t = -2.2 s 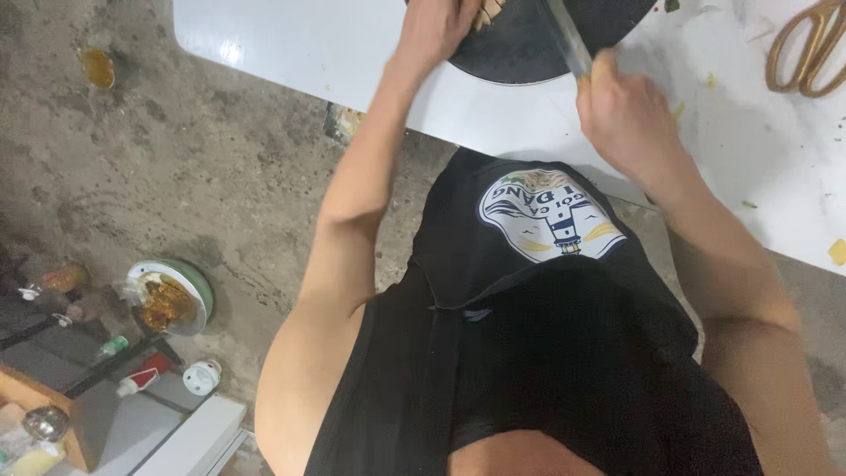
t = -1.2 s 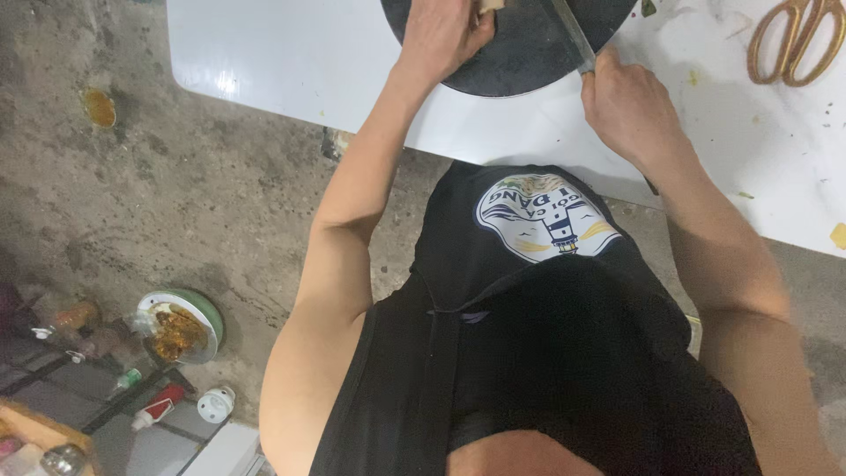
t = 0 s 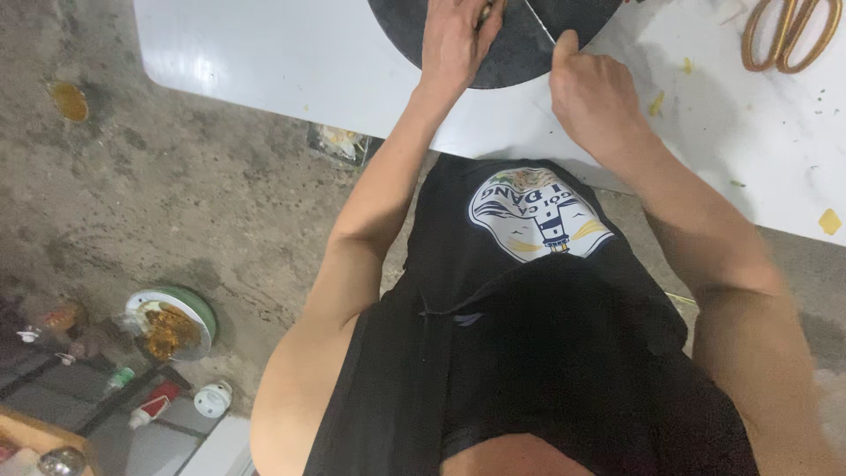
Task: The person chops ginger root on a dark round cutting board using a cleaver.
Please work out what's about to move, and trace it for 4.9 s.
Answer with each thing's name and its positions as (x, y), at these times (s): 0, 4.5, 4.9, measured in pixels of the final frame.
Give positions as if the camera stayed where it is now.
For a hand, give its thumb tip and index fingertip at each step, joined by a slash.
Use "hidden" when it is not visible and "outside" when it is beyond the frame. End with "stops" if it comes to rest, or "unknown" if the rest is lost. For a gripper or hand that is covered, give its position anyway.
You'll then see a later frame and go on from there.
steel cleaver: (545, 29) hidden (529, 5)
bunch of pale ginger strips: (486, 12) (468, 8) (457, 6)
left hand: (499, 13)/outside outside (472, 2)/outside
right hand: (571, 77)/(573, 67) (530, 10)/(536, 6) (549, 43)/(561, 17)

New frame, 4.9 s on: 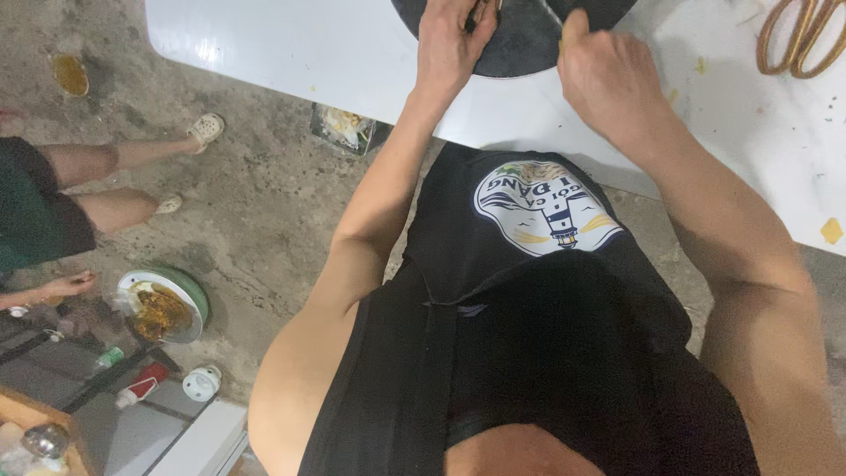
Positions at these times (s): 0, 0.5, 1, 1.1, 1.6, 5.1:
steel cleaver: (553, 15) (550, 26) (537, 18) (537, 11) (533, 12) (817, 139)
right hand: (570, 53)/(584, 28) (583, 70)/(585, 59) (562, 58)/(568, 47) (563, 51)/(567, 27) (555, 52)/(561, 25) (838, 22)/(828, 23)

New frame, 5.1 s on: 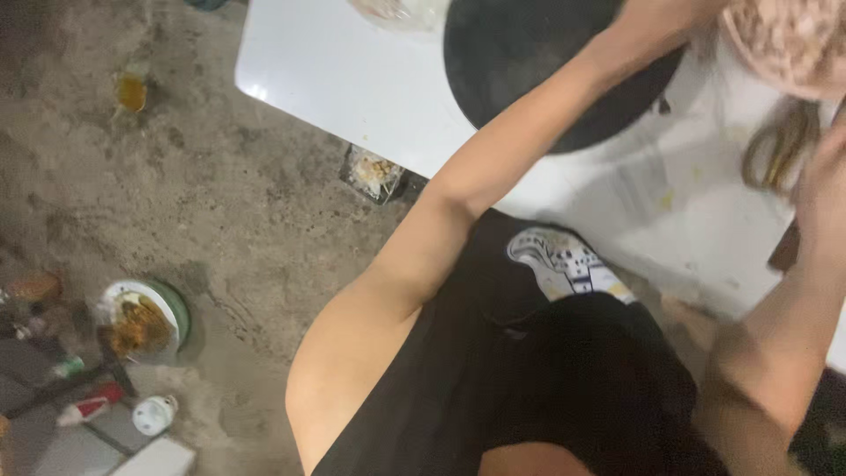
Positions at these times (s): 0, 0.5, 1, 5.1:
steel cleaver: (797, 212) (597, 82) (566, 96) (552, 120)
right hand: (811, 119)/(804, 120) (603, 127)/(618, 137) (574, 142)/(592, 152) (558, 164)/(575, 173)

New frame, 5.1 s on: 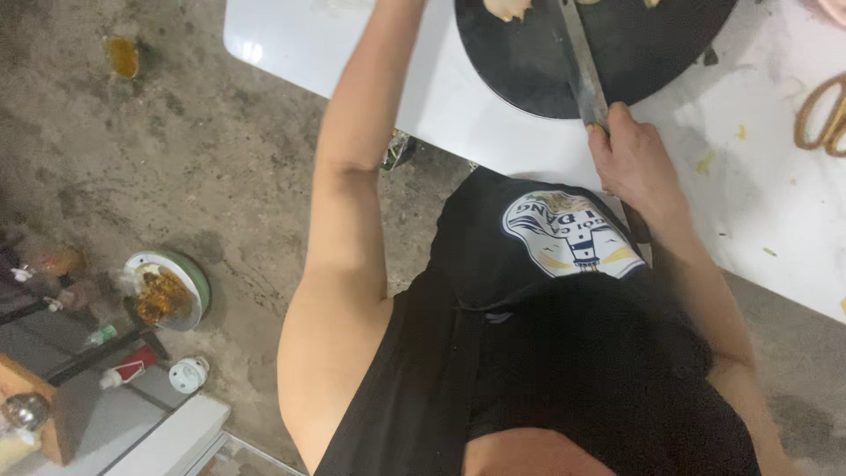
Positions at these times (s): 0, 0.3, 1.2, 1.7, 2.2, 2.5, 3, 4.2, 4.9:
steel cleaver: (587, 77) (599, 79) (585, 65) (587, 77) (570, 63) (589, 72) (559, 53) (549, 67) (537, 73)
pale ginger slab: (506, 8) (515, 28) (550, 61) (546, 59) (546, 61) (549, 57) (546, 56) hidden (528, 62)
right hand: (591, 126)/(610, 135) (605, 124)/(624, 125) (598, 105)/(607, 89) (606, 124)/(611, 114) (581, 97)/(588, 79) (600, 121)/(607, 104) (565, 83)/(573, 69) (568, 96)/(572, 81) (562, 104)/(566, 89)

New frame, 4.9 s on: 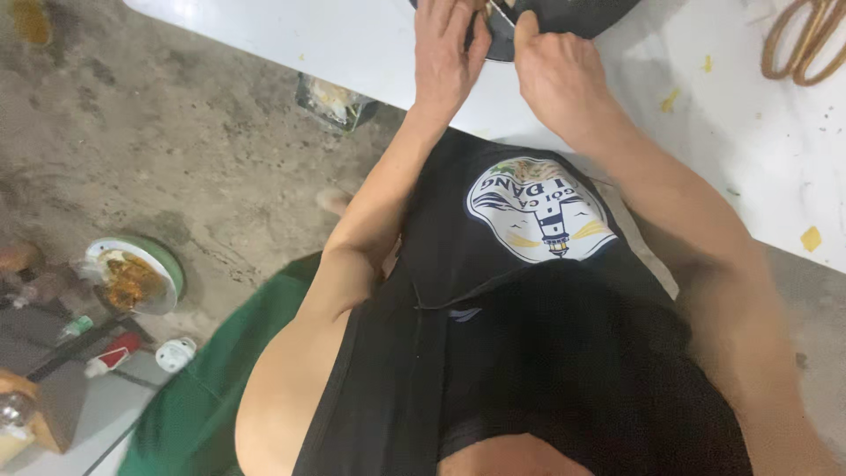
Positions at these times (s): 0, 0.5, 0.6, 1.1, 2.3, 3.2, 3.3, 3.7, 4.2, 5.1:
steel cleaver: (505, 16) (603, 21) (605, 24) (593, 44) (553, 35) (541, 21) (526, 5) (541, 27) (517, 8) (501, 3)
right hand: (535, 52)/(538, 34) (602, 45)/(626, 47) (606, 58)/(629, 59) (599, 83)/(622, 84) (594, 94)/(598, 81) (571, 71)/(574, 51) (553, 44)/(557, 21) (578, 80)/(583, 75) (550, 47)/(553, 36) (528, 39)/(535, 20)

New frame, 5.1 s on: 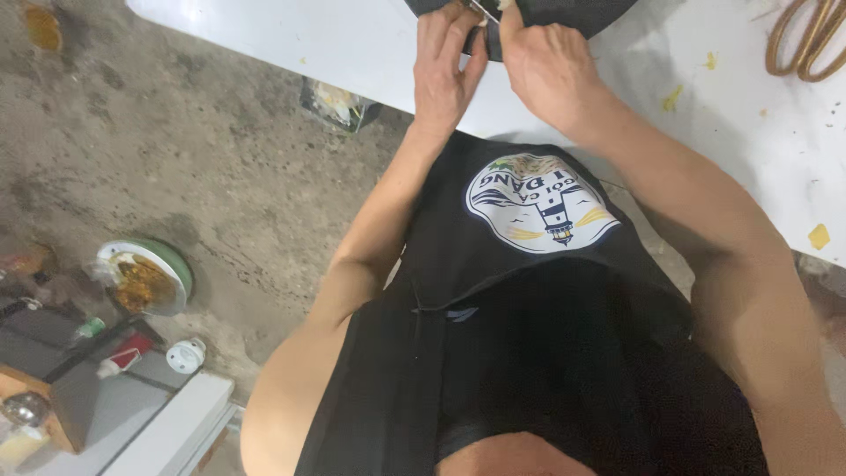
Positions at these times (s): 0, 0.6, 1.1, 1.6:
steel cleaver: (488, 13) outside (624, 8) (536, 46)
pale ginger slab: (481, 20) outside stops
right hand: (516, 48)/(522, 29) (650, 17)/(673, 5) (630, 84)/(650, 86) (576, 94)/(594, 95)

